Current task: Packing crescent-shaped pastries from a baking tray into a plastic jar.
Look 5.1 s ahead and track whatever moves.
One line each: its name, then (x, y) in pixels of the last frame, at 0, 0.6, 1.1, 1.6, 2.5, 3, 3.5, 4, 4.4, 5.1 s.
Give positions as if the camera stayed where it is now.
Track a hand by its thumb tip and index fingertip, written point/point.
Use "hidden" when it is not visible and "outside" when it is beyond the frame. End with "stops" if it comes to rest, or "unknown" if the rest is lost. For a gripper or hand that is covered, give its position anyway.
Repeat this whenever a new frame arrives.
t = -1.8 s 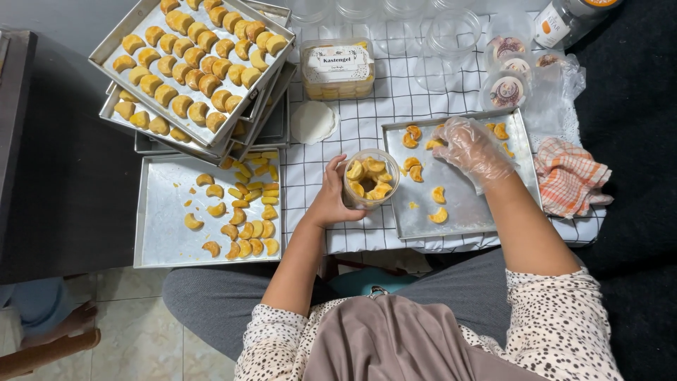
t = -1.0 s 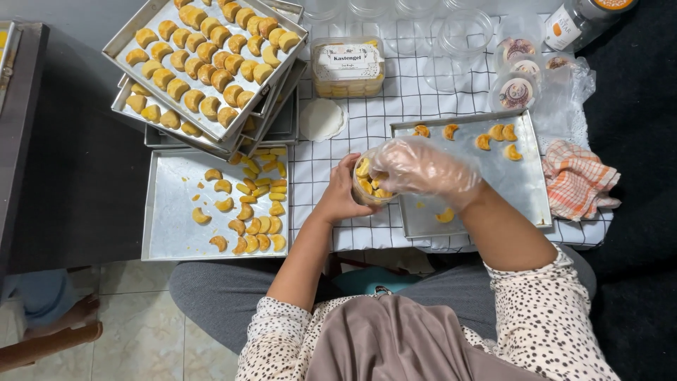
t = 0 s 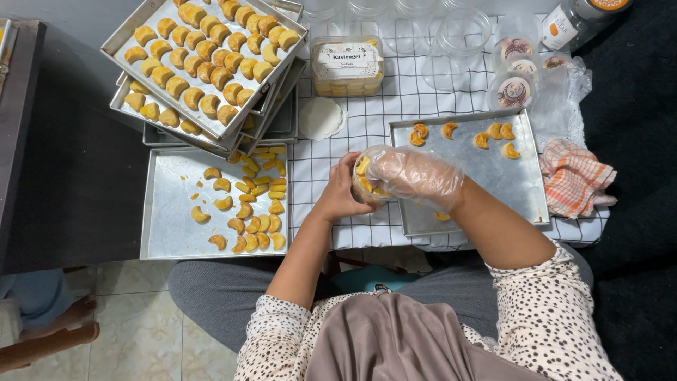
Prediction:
crescent pastry: (445, 192) (445, 192) (442, 190) (438, 191) (387, 173) hidden hidden hidden hidden hidden
crescent pastry: (442, 216) (442, 216) (442, 216) (442, 216) (442, 216) (442, 216) (442, 216) (442, 216) (442, 214) (438, 191)
right hand: (383, 168)/(392, 170) (458, 182)/(461, 181) (447, 201)/(449, 192) (436, 193)/(437, 182) (395, 170)/(400, 166) (369, 165)/(372, 170) (371, 163)/(377, 169) (440, 164)/(442, 160) (442, 205)/(448, 214) (434, 196)/(440, 184)

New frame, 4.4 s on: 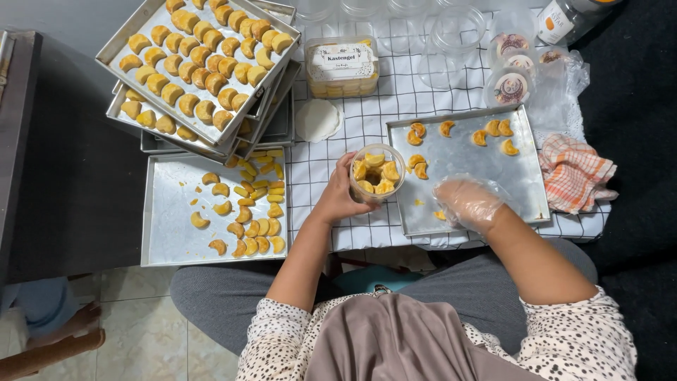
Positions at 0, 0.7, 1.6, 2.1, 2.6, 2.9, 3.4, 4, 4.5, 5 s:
crescent pastry: (440, 214) (434, 191) (431, 192) (383, 171) hidden hidden hidden hidden hidden hidden
crescent pastry: (416, 161) (416, 161) (416, 161) (416, 161) (416, 161) (416, 161) (416, 161) (414, 163) (434, 170) (440, 173)
crescent pastry: (421, 170) (421, 170) (421, 170) (421, 170) (421, 170) (421, 170) (421, 170) (420, 171) (428, 181) (430, 182)
right hand: (440, 204)/(445, 214) (431, 197)/(436, 184) (433, 197)/(431, 190) (388, 172)/(390, 164) (363, 175)/(362, 167) (368, 168)/(367, 160) (425, 152)/(424, 152) (408, 154)/(407, 154) (440, 182)/(432, 164) (431, 150)/(421, 133)

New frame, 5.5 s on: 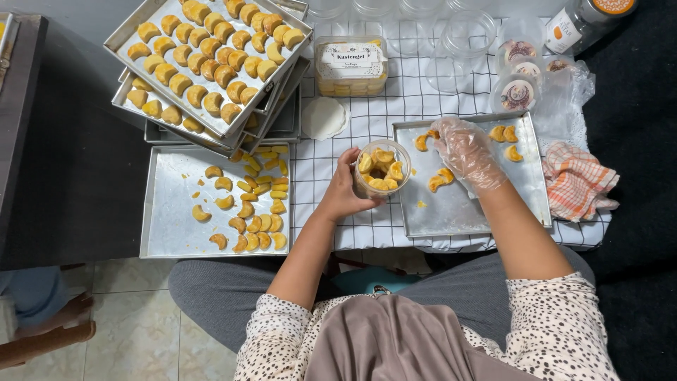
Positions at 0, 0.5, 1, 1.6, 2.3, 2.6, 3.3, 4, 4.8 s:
crescent pastry: (433, 134) (439, 144) (390, 161) hidden hidden hidden hidden hidden hidden
crescent pastry: (421, 143) (421, 143) (421, 143) (421, 143) (421, 143) (421, 148) (427, 155) (429, 143) (373, 177)
left hand: (380, 205)/(356, 150) (378, 204)/(364, 151) (380, 205)/(368, 152) (377, 206)/(368, 154) (378, 205)/(371, 151) (379, 205)/(366, 149) (375, 204)/(363, 149) (377, 210)/(367, 152) (376, 211)/(366, 153)
right hand: (437, 142)/(435, 130) (442, 151)/(440, 147) (389, 161)/(389, 155) (371, 165)/(372, 168) (442, 145)/(427, 136) (436, 154)/(414, 148) (430, 157)/(430, 152) (434, 149)/(430, 143) (373, 183)/(369, 179)

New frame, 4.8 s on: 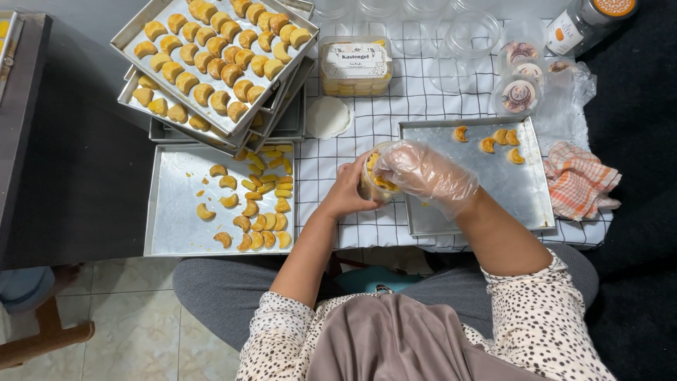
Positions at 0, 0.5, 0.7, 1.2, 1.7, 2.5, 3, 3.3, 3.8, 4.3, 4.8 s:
crescent pastry: (499, 137) (499, 137) (499, 137) (499, 137) (499, 137) (496, 136) (491, 137) (474, 125) hidden hidden hidden
right hand: (381, 179)/(376, 176) (374, 182)/(368, 177) (393, 163)/(385, 162) (492, 131)/(478, 126) (543, 125)/(537, 124) (494, 137)/(498, 135) (489, 138)/(488, 132) (477, 130)/(475, 130) (378, 174)/(383, 175) (376, 166)/(376, 166) (472, 128)/(462, 124)

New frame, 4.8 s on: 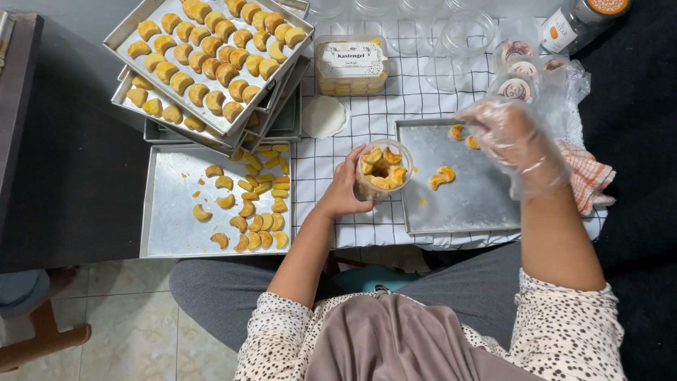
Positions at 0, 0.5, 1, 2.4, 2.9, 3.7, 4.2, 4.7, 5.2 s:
crescent pastry: (437, 180) (437, 180) (437, 180) hidden hidden (436, 182) (434, 168) (386, 171) hidden
crescent pastry: (513, 158) (513, 158) (497, 152) hidden hidden hidden hidden hidden hidden
right hand: (467, 126)/(458, 123) (516, 147)/(527, 152) (512, 143)/(506, 139) (369, 181)/(378, 178) (368, 180)/(374, 178) (441, 186)/(435, 173) (434, 174)/(433, 165) (390, 171)/(395, 171) (411, 128)/(401, 141)

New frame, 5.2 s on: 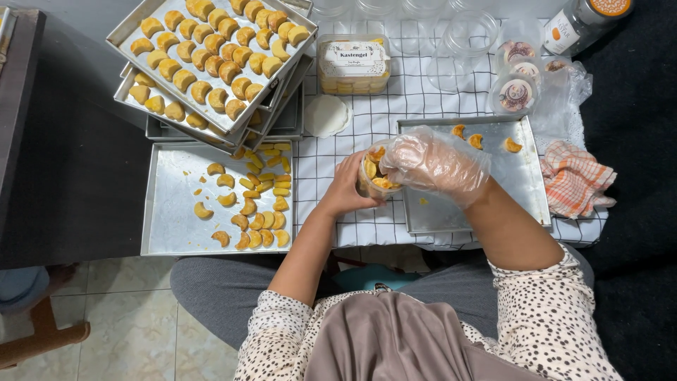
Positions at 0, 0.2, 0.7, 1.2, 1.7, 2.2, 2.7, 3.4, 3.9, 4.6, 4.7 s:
crescent pastry: (447, 174) (447, 174) (447, 174) (447, 168) (434, 149) (392, 173) hidden hidden hidden hidden hidden
left hand: (384, 205)/(371, 151) (385, 207)/(372, 150) (384, 207)/(362, 149) (382, 204)/(358, 148) (385, 206)/(365, 154) (386, 206)/(368, 154) (385, 204)/(369, 154) (385, 205)/(363, 149) stops
right hand: (414, 129)/(404, 141) (394, 143)/(390, 155) (447, 149)/(443, 146) (446, 177)/(448, 169) (432, 158)/(433, 150) (398, 173)/(397, 173) (394, 172)/(394, 173) (465, 129)/(454, 126) (496, 131)/(477, 128) (481, 151)/(479, 147) (480, 149)/(479, 145)

